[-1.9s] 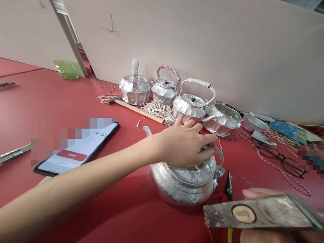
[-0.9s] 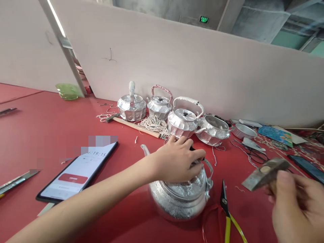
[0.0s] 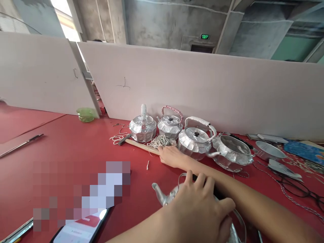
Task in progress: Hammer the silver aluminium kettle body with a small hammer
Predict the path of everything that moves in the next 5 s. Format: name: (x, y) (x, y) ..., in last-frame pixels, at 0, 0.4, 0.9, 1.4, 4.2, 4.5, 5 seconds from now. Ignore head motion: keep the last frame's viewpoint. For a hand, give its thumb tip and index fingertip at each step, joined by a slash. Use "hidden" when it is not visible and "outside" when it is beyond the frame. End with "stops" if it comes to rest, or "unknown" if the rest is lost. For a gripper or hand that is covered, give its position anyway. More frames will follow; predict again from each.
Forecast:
cross-peen hammer with tan wooden handle: (142, 146) (143, 145) hidden outside outside outside hidden
round silver kettle with black handle: (197, 226) outside outside (207, 241) stops
left hand: (233, 220)/(225, 212) (233, 218)/(221, 211) (235, 218)/(224, 210) (233, 207)/(224, 197) stops
right hand: (159, 158)/(160, 151) (176, 153)/(181, 151) outside outside/(279, 223) outside/(275, 228) outside/(280, 229) outside

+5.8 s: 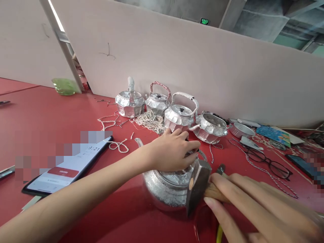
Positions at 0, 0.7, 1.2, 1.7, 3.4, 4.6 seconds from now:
cross-peen hammer with tan wooden handle: (210, 190) (208, 189) (210, 195) (244, 189) (239, 201) (241, 199)
round silver kettle with black handle: (171, 182) (171, 182) (171, 183) (177, 186) (173, 181) (174, 181)
right hand: (212, 191)/(209, 179) (220, 195)/(217, 188) (221, 195)/(215, 186) (244, 191)/(240, 174) (236, 192)/(230, 184) (234, 196)/(230, 184)

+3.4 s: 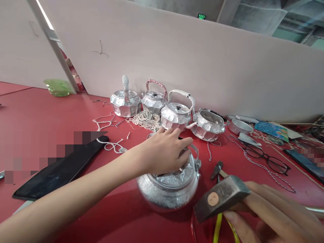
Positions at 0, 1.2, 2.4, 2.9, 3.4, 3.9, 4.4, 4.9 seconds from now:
cross-peen hammer with tan wooden handle: (233, 201) (235, 199) (221, 196) (243, 200) (250, 192) (245, 185) (230, 181) (224, 191)
round silver kettle with black handle: (168, 182) (169, 181) (168, 181) (169, 181) (168, 177) (168, 177) (168, 174) (166, 179)
left hand: (189, 150)/(184, 148) (189, 151)/(184, 149) (189, 150)/(184, 148) (197, 153)/(192, 143) unknown
right hand: (230, 192)/(224, 184) (229, 195)/(225, 184) (228, 195)/(230, 195) (237, 193)/(240, 196) (247, 191)/(254, 184) (241, 190)/(251, 177) (229, 190)/(223, 177) (214, 194)/(215, 195)

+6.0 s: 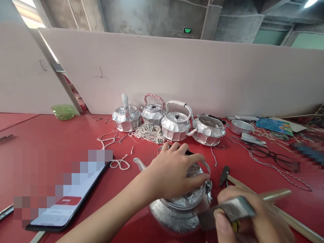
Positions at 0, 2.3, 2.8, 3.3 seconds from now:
cross-peen hammer with tan wooden handle: (235, 211) hidden hidden (216, 204)

